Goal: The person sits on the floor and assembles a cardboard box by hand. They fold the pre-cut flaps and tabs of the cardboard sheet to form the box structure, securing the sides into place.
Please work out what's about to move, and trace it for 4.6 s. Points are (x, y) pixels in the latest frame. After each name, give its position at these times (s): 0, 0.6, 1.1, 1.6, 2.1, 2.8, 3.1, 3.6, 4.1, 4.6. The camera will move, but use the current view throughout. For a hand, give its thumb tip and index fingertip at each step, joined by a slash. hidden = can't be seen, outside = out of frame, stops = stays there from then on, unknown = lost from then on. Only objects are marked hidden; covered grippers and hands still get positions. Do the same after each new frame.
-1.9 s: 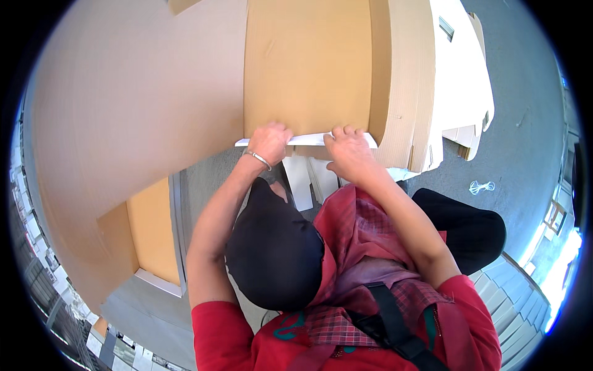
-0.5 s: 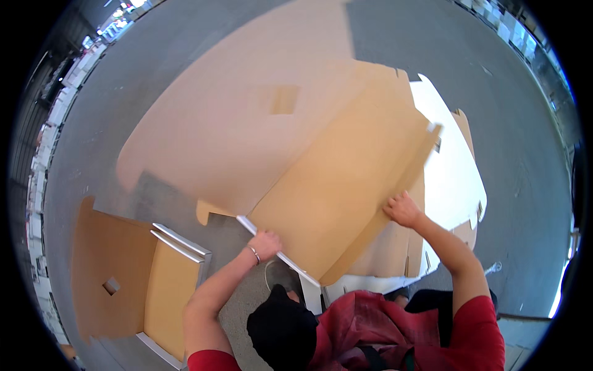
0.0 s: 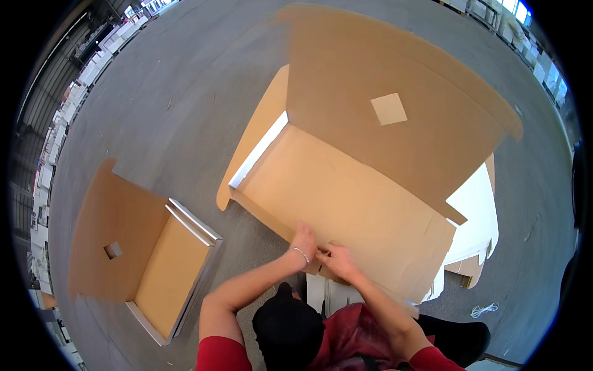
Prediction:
brown cardboard box with white edges: (357, 172) (360, 188) (369, 192) (357, 192) (350, 191) (350, 191) (354, 192) (358, 190) (356, 192) (357, 183)
left hand: (309, 247)/(308, 238) (310, 285)/(317, 273) (302, 255)/(302, 244) (290, 273)/(297, 267) (297, 238)/(292, 236) (285, 230)/(282, 221) (298, 262)/(294, 239) (302, 280)/(308, 253) (292, 266)/(304, 249) (299, 235)/(302, 231)
right hand: (324, 253)/(326, 248) (422, 222)/(436, 215) (415, 208)/(421, 210) (400, 211)/(401, 215) (384, 224)/(385, 230) (378, 236)/(378, 229) (382, 238)/(380, 230) (391, 235)/(389, 231) (386, 219)/(378, 231) (394, 211)/(396, 214)

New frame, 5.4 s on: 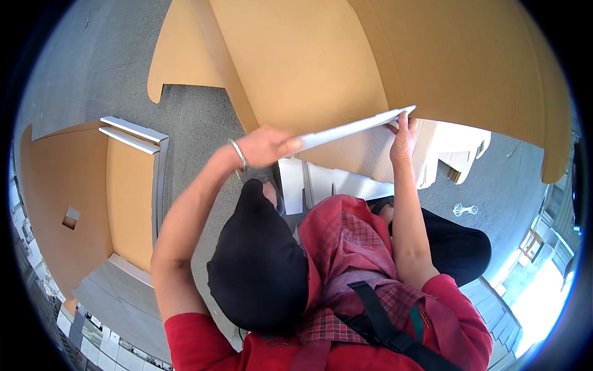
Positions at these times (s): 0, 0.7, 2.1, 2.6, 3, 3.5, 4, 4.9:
brown cardboard box with white edges: (343, 46) (348, 41) (322, 52) (330, 33) (331, 42) (319, 47) (152, 85) (102, 188)
left hand: (300, 145)/(297, 142) (321, 140)/(333, 124) (293, 157)/(295, 154) (287, 155)/(289, 150) (255, 79)/(229, 67) (267, 82)/(244, 67) (207, 147)/(198, 140) (145, 184)/(146, 182)
right hand: (402, 110)/(408, 104) (388, 106)/(397, 106) (347, 143)/(339, 143) (350, 142)/(343, 142) (397, 160)/(388, 151) (383, 166)/(389, 155) (390, 107)/(402, 64) (354, 144)/(353, 134)

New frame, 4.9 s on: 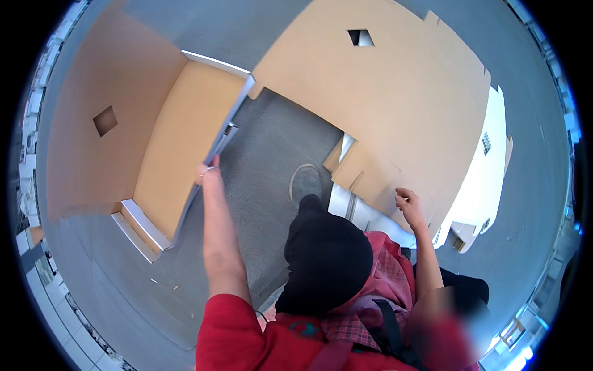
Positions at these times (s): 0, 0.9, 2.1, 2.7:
brown cardboard box with white edges: (167, 134) (150, 141) (149, 150) (166, 150)
left hand: (199, 158)/(198, 158) (197, 167)/(190, 161) (183, 197)/(175, 188) (268, 153)/(264, 138)
right hand: (397, 193)/(396, 186) (410, 193)/(409, 187) (439, 212)/(447, 211) (446, 215)/(450, 213)

